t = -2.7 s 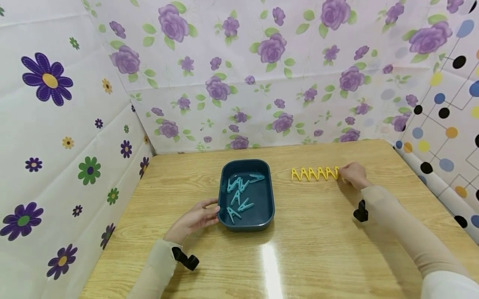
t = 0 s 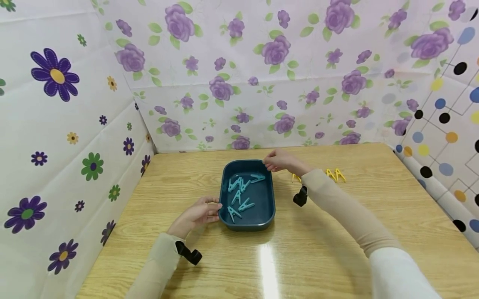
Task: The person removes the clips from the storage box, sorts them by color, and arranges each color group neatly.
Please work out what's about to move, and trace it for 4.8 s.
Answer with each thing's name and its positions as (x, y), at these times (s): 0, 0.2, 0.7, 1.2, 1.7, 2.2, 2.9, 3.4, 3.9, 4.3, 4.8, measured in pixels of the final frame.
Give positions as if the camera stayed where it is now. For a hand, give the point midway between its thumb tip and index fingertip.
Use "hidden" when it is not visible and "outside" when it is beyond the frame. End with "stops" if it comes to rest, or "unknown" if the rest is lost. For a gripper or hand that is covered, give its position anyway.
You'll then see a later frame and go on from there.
teal clothes clip: (257, 178) (257, 178) (257, 178) (255, 185) (250, 184) (248, 194) (245, 190) (249, 181) (255, 173) (266, 172) (281, 174)
right hand: (261, 161) (254, 164) (246, 171) (248, 181) (244, 182) (246, 188) (246, 189) (247, 180) (256, 174) (267, 175) (280, 177)

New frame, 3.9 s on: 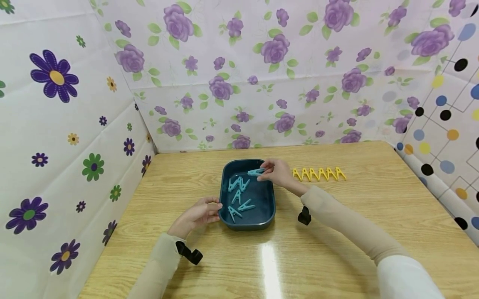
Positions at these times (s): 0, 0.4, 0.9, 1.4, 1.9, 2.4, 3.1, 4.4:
teal clothes clip: (255, 173) (267, 172) (281, 173) (291, 179) (294, 189) stops
right hand: (256, 173) (268, 174) (281, 177) (290, 185) (292, 196) (291, 195) (284, 175) (249, 193)

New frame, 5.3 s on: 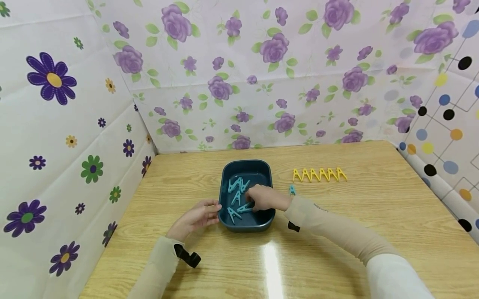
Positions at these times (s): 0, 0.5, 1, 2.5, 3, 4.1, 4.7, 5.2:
teal clothes clip: (245, 208) (243, 201) (247, 190) (289, 174) (298, 180) (303, 191) stops
right hand: (247, 205) (246, 199) (248, 191) (287, 181) (295, 187) (302, 199) (302, 193) (297, 182)

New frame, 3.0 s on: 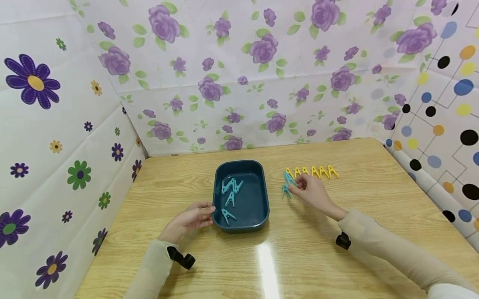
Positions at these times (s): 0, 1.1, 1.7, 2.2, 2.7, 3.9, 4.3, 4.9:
teal clothes clip: (290, 179) (295, 190) stops
right hand: (288, 186) (295, 197) (295, 191) (290, 181) (277, 178) (239, 181) (226, 200) (230, 216)

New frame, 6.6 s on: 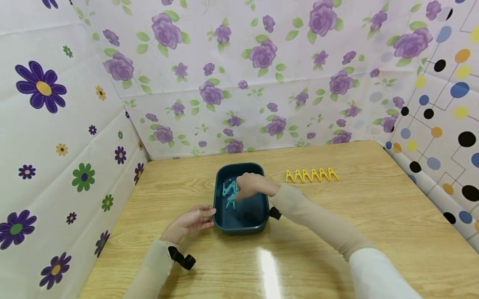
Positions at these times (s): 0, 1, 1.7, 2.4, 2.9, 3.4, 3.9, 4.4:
teal clothes clip: (232, 198) (260, 180) (277, 181) (291, 180) (303, 181) (306, 189) stops
right hand: (238, 196) (259, 183) (275, 186) (289, 183) (300, 184) (305, 193) stops

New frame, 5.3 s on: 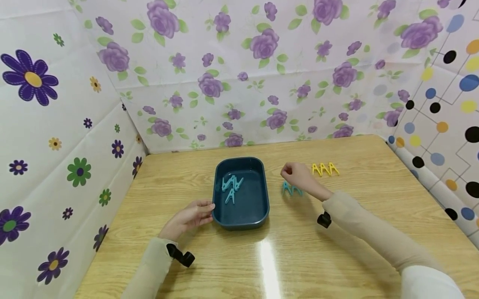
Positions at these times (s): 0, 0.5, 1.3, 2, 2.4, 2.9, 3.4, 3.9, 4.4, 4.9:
right hand: (279, 173) (265, 170) (246, 163) (232, 167) (225, 175) (222, 183) (229, 185) stops

